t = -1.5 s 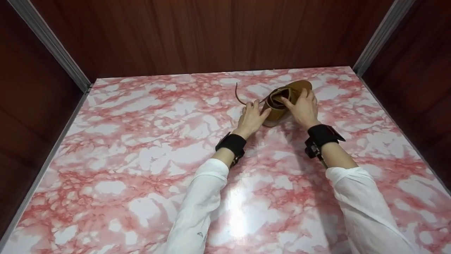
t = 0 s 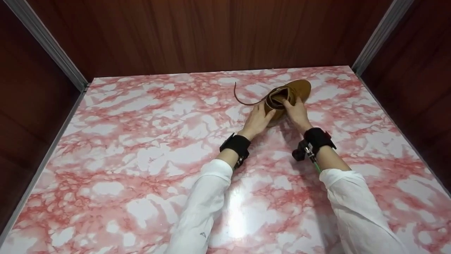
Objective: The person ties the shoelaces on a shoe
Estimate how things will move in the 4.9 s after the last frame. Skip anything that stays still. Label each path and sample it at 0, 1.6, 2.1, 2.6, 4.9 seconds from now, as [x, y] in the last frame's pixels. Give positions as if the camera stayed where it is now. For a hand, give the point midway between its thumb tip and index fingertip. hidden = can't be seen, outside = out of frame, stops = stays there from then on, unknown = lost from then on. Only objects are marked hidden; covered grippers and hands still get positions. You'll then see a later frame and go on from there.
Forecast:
brown leather shoe: [285, 99] [268, 105] [263, 108] [262, 109] [250, 115]
brown shoelace: [262, 100] [253, 99] [249, 102] [250, 101] [238, 108]
left hand: [272, 103] [261, 112] [258, 115] [256, 104] [246, 112]

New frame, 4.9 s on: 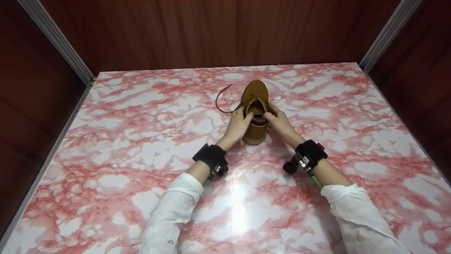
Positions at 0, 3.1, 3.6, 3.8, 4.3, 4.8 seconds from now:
brown leather shoe: [255, 111] [248, 125] [249, 127] stops
brown shoelace: [244, 104] [238, 117] stops
left hand: [251, 107] [247, 126] [247, 128] stops

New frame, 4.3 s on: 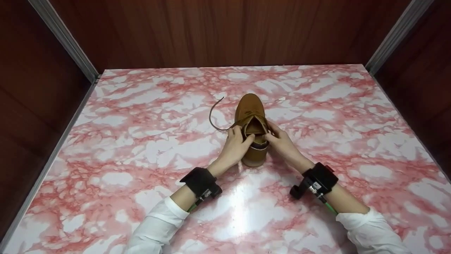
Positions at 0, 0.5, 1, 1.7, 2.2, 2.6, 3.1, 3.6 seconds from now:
brown shoelace: [242, 119] [243, 120] [243, 121] [244, 120] [250, 117] [250, 117] [253, 116] hidden
right hand: [268, 126] [268, 127] [268, 128] [271, 122] [267, 115] [263, 115] [270, 113] unknown

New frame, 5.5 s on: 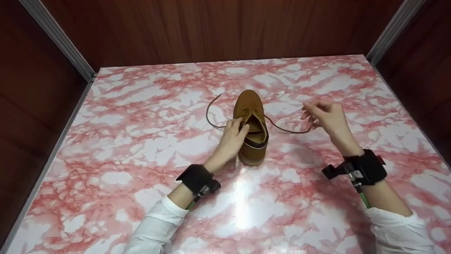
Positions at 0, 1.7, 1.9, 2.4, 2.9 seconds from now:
left hand: [247, 119] [248, 106] [248, 106] [247, 106] [248, 102]
right hand: [310, 106] [275, 119] [273, 117] [273, 107] [272, 99]

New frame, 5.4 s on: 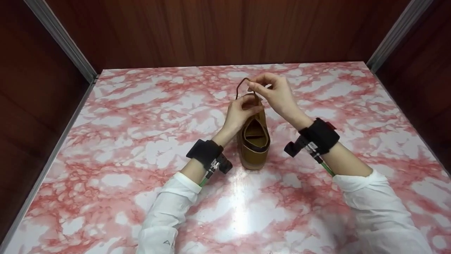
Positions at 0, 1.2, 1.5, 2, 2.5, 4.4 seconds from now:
brown shoelace: [254, 95] [245, 101] [246, 101] [249, 102] [249, 101] [256, 103]
right hand: [254, 83] [237, 83] [252, 86] [260, 95] [261, 93] [272, 68]

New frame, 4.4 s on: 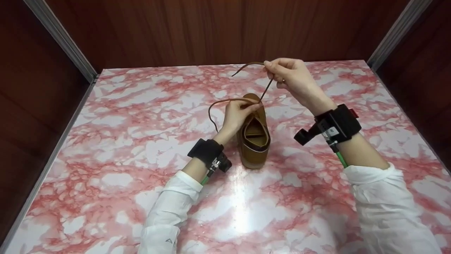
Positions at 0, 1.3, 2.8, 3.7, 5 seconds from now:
right hand: [272, 67] [288, 88] [279, 107] [267, 121] [260, 117]

